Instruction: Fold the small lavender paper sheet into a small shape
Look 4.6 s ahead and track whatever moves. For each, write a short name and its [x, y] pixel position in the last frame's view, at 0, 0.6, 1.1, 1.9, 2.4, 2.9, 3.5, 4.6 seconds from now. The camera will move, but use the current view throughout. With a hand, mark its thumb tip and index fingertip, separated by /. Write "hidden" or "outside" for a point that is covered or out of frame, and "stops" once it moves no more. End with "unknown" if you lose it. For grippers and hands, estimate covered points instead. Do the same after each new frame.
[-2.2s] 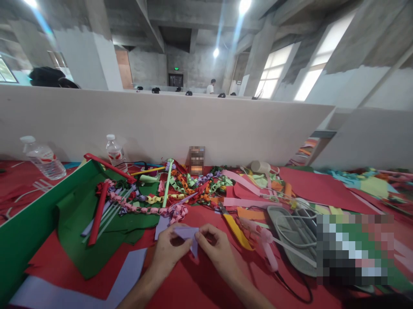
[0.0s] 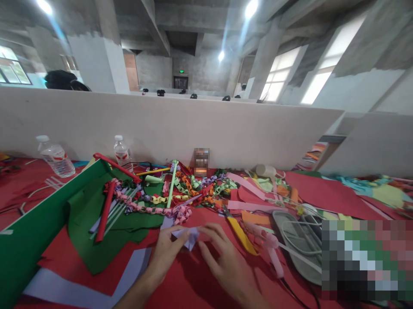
small folded lavender paper: [189, 237] [192, 240] [192, 241] [194, 237] [198, 240] [191, 234] stops
left hand: [192, 230]/[194, 233] [195, 234]/[196, 240] [196, 235]/[195, 243] [195, 233]/[195, 235] [193, 232]/[194, 247] [194, 232]/[194, 237] [200, 240]/[200, 232] [197, 239]/[194, 235]
right hand: [202, 241]/[197, 230] [196, 238]/[202, 249] [195, 239]/[199, 249] [195, 240]/[201, 252] [211, 240]/[201, 240] [202, 248]/[194, 245] [200, 233]/[204, 238] [195, 241]/[193, 249]

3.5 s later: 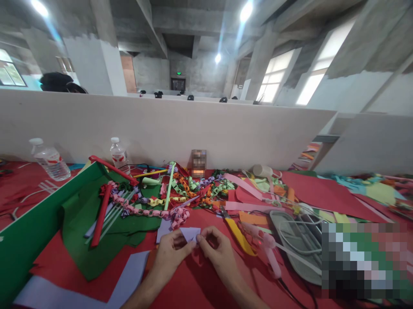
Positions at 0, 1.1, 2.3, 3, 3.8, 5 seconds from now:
small folded lavender paper: [191, 235] [190, 235] [188, 242] [190, 245] [189, 250] [191, 240]
left hand: [197, 242]/[197, 234] [195, 240]/[192, 236] [188, 232]/[191, 237] [192, 236]/[192, 239] [193, 238]/[192, 247] [190, 233]/[188, 238]
right hand: [198, 235]/[201, 239] [193, 243]/[190, 251] [201, 247]/[191, 246] [193, 241]/[191, 246] [192, 246]/[193, 255] [195, 238]/[192, 243]

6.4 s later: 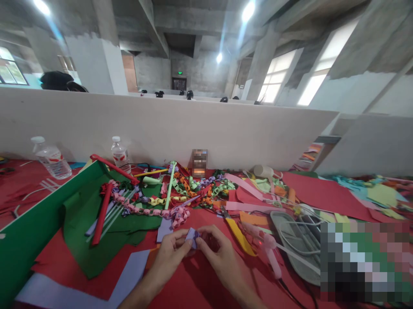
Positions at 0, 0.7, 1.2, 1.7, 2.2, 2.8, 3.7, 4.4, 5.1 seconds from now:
small folded lavender paper: [192, 237] [195, 240] [196, 240] [196, 242] [195, 244] [196, 244] [189, 240] [192, 246] [191, 248]
left hand: [197, 240]/[199, 234] [198, 242]/[200, 237] [198, 243]/[201, 237] [197, 245]/[201, 240] [195, 239]/[198, 248] [196, 239]/[202, 244] [194, 238]/[196, 238] [199, 245]/[199, 249] [197, 243]/[195, 245]
right hand: [198, 237]/[197, 235] [203, 241]/[199, 232] [204, 241]/[199, 233] [203, 242]/[199, 240] [200, 245]/[197, 247] [201, 243]/[198, 245] [206, 244]/[194, 236] [198, 237]/[197, 242] [196, 239]/[198, 249]

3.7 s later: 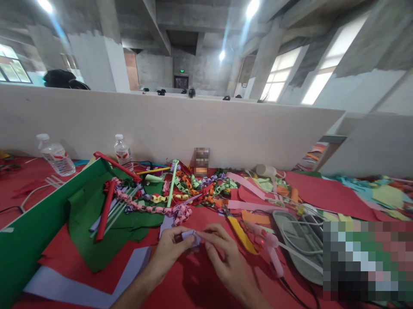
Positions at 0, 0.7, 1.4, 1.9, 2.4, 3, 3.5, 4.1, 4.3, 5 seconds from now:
left hand: [197, 236]/[198, 236] [201, 242]/[201, 247] [199, 241]/[197, 243] [193, 231]/[188, 231] [197, 236]/[198, 230] [192, 233]/[195, 229] [194, 232]/[196, 234] stops
right hand: [208, 241]/[197, 234] [201, 234]/[199, 240] [199, 236]/[200, 246] [208, 231]/[204, 230] [197, 239]/[204, 241] [200, 236]/[202, 236] [200, 238]/[201, 237] [200, 244]/[196, 249] [199, 251]/[194, 250] [197, 259]/[192, 255]

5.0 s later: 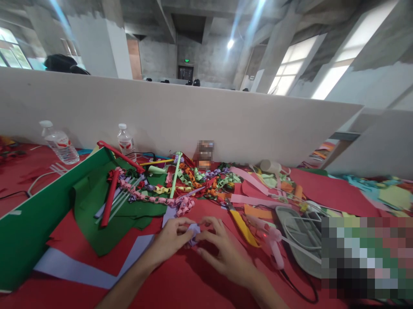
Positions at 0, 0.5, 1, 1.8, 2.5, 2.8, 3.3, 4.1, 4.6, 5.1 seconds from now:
small folded lavender paper: [194, 233] [196, 228] [198, 230] [197, 230] [194, 226] [194, 226] [194, 225] [196, 228] [194, 231] [194, 233]
right hand: [199, 249]/[194, 245] [200, 235]/[200, 236] [198, 235]/[202, 234] [199, 233]/[202, 245] [204, 231]/[198, 225] [204, 230]/[200, 230] [204, 233]/[198, 233] [199, 230]/[200, 231] [206, 233]/[197, 228] [204, 231]/[199, 233]

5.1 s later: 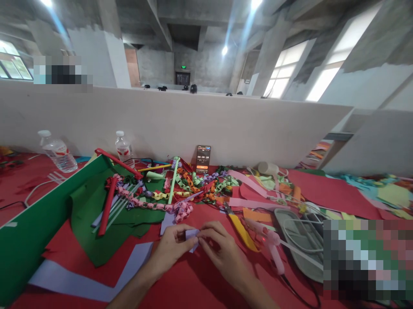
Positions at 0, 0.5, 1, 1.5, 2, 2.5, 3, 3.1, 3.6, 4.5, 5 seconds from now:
small folded lavender paper: [192, 239] [193, 242] [192, 243] [194, 233] [193, 231] [194, 234] [195, 237] [195, 236] [196, 236] [196, 234] [204, 226]
left hand: [200, 238]/[200, 234] [199, 236]/[199, 237] [200, 237]/[198, 238] [198, 233]/[197, 235] [194, 227]/[194, 228] [195, 229]/[197, 237] [195, 234]/[197, 246] [195, 234]/[198, 244] [199, 239]/[203, 236] [197, 235]/[196, 240] [193, 230]/[193, 227]
right hand: [202, 237]/[197, 239] [200, 234]/[199, 236] [198, 236]/[202, 247] [201, 231]/[204, 243] [202, 230]/[200, 237] [200, 243]/[193, 237] [200, 243]/[196, 243] [200, 242]/[196, 244] [200, 234]/[200, 234] [199, 234]/[203, 246] [206, 227]/[211, 237]

